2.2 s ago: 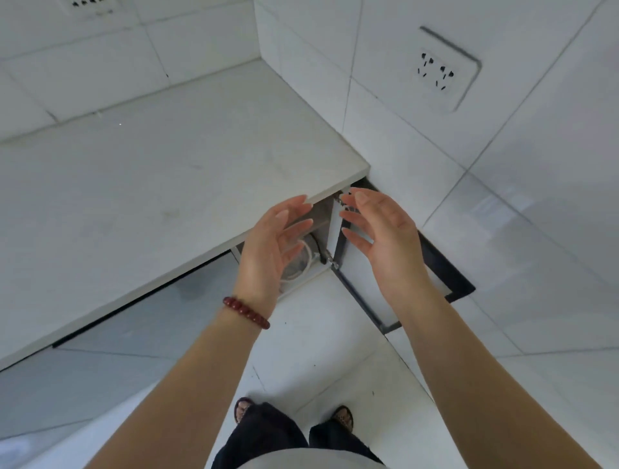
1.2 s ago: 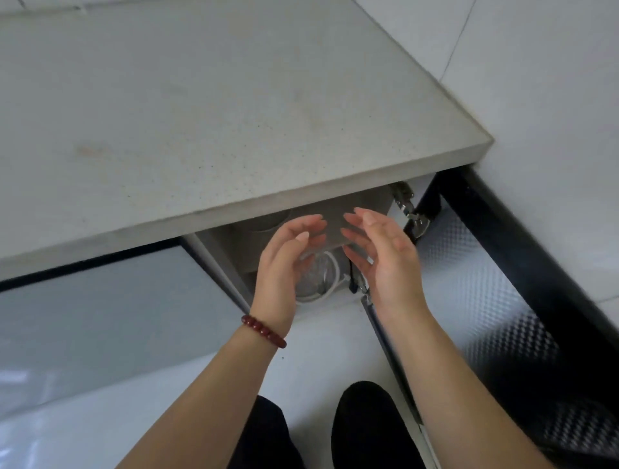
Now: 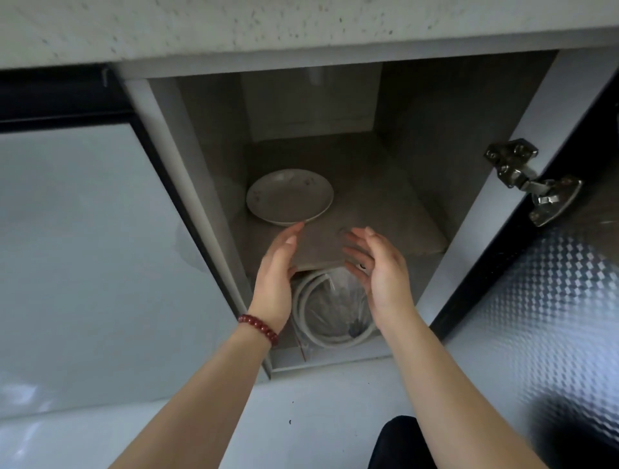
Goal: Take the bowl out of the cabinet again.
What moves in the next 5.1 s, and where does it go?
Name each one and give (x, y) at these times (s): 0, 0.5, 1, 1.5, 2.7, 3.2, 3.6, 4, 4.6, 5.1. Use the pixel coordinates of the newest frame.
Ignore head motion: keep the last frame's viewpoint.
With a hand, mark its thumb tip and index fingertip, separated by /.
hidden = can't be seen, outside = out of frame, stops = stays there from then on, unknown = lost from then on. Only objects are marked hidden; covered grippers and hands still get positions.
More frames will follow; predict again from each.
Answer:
white bowl with pink floral pattern: (290, 196) (290, 196) (290, 196) (297, 208) (314, 230) (314, 231) (327, 231) (332, 236) (339, 248) (351, 234)
left hand: (291, 237)/(308, 222) (333, 264)/(330, 227) (333, 246)/(323, 216) (347, 254)/(337, 225) (350, 265)/(334, 233) (302, 229)/(281, 218) (299, 227)/(284, 225) (259, 229)/(293, 230) (261, 223)/(293, 233) (257, 193)/(286, 217)
right hand: (365, 231)/(351, 227) (393, 233)/(363, 232) (426, 232)/(383, 223) (426, 241)/(385, 233) (402, 237)/(370, 231) (385, 235)/(363, 225) (391, 232)/(372, 225) (401, 233)/(380, 226) (407, 232)/(385, 227) (424, 217)/(404, 220)

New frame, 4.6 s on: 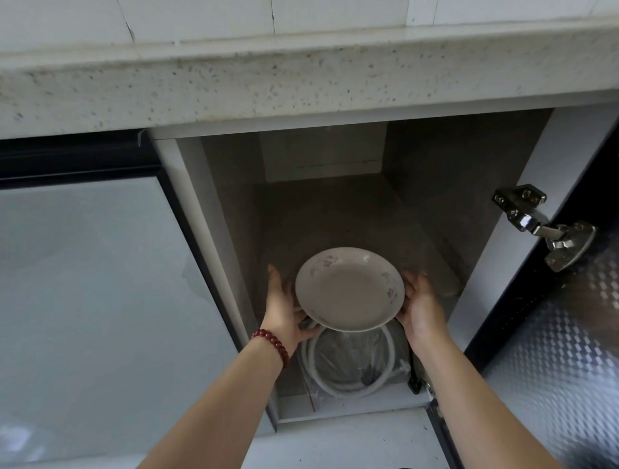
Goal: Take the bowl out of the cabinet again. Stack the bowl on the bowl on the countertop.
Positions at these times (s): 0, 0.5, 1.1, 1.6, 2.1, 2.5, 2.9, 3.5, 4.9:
white bowl with pink floral pattern: (349, 289) (362, 282) (569, 155) hidden hidden hidden hidden hidden hidden
left hand: (272, 263)/(303, 273) (269, 235)/(296, 257) outside/(232, 197) unknown
right hand: (419, 273)/(396, 268) (436, 260)/(415, 262) outside unknown

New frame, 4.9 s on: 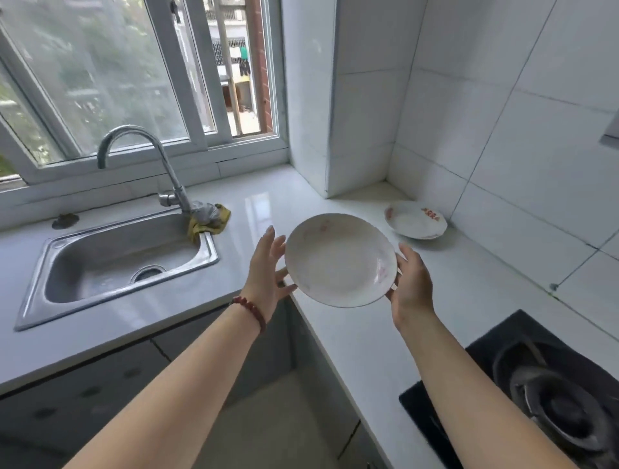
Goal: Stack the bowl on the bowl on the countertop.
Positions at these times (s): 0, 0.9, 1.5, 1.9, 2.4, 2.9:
white bowl with pink floral pattern: (340, 260) (408, 204) (413, 209) stops
left hand: (271, 228)/(286, 236) (380, 172)/(386, 187) (391, 177)/(396, 193) stops
right hand: (401, 247)/(389, 241) (466, 211)/(459, 214) (465, 216)/(460, 221) (459, 217)/(455, 225) (454, 216)/(449, 223) (461, 215)/(453, 224)

